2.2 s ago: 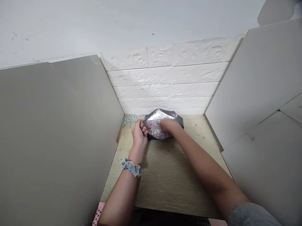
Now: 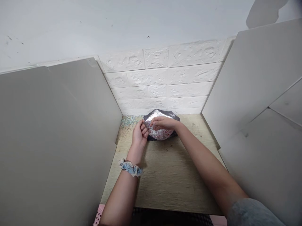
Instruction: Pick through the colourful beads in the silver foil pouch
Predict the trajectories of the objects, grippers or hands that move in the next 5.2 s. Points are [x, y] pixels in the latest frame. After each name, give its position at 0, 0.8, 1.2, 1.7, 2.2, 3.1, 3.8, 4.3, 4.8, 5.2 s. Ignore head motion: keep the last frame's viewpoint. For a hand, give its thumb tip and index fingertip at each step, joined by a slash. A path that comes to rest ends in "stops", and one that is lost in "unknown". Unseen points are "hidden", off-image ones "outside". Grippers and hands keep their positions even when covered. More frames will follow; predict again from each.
left hand: [144, 121]/[143, 122] [150, 123]/[148, 126] [152, 122]/[150, 127] [152, 123]/[148, 127] [151, 123]/[148, 127] [150, 124]/[147, 127] [146, 120]/[147, 122] stops
right hand: [151, 125]/[152, 126] [152, 123]/[151, 124] [152, 121]/[151, 123] [151, 123]/[151, 123] [151, 124]/[151, 123] [150, 123]/[151, 122] [155, 131]/[151, 133] [154, 129]/[151, 130] [153, 130]/[152, 131] [154, 128]/[151, 129]

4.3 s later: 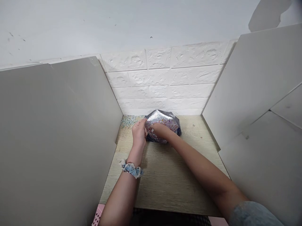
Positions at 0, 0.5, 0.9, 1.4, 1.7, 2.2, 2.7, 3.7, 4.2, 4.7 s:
right hand: [154, 130]/[151, 131] [154, 130]/[152, 131] [154, 128]/[151, 129] [152, 129]/[151, 130] [151, 130]/[151, 131] [169, 120]/[166, 120] unknown

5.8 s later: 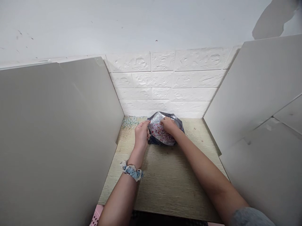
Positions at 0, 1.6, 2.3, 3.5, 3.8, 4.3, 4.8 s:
right hand: [163, 124]/[161, 126] [151, 133]/[148, 134] [173, 124]/[169, 124] [156, 119]/[156, 120] [154, 121]/[154, 121] [152, 122]/[154, 121] [152, 123]/[153, 122]

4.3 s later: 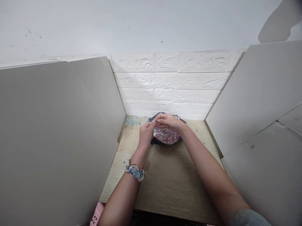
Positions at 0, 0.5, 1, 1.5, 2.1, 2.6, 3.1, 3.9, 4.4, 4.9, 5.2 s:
left hand: [156, 121]/[156, 127] [156, 121]/[154, 128] [156, 123]/[153, 129] [155, 124]/[152, 129] [155, 125]/[154, 128] [156, 125]/[154, 129] [158, 123]/[157, 130] [154, 120]/[157, 124] [149, 119]/[149, 122] stops
right hand: [155, 122]/[156, 122] [154, 123]/[155, 122] [155, 124]/[154, 123] [156, 124]/[155, 124] [156, 124]/[155, 125] [156, 125]/[155, 125] [156, 125]/[156, 125] [156, 120]/[157, 123] [160, 126]/[157, 127] [160, 130]/[159, 132] [163, 129]/[161, 132]

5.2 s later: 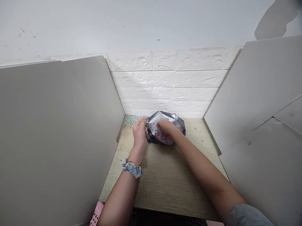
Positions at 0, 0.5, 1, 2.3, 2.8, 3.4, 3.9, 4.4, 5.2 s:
left hand: [147, 118]/[146, 121] [146, 118]/[146, 120] [150, 120]/[149, 123] [153, 120]/[153, 127] [153, 121]/[152, 128] [153, 121]/[151, 129] [154, 121]/[154, 127] [156, 120]/[154, 128] [153, 119]/[153, 121]
right hand: [162, 128]/[160, 130] [159, 126]/[158, 129] [157, 127]/[158, 130] [152, 121]/[153, 120] [152, 122]/[153, 120] [152, 122]/[153, 120] [152, 122]/[153, 121] [154, 121]/[156, 122] [153, 114]/[152, 114]

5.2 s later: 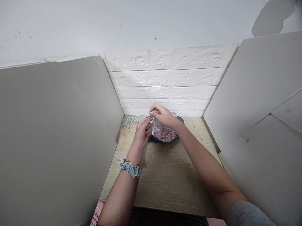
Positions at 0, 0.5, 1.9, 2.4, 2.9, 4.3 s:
right hand: [151, 113]/[151, 113] [156, 125]/[155, 127] unknown

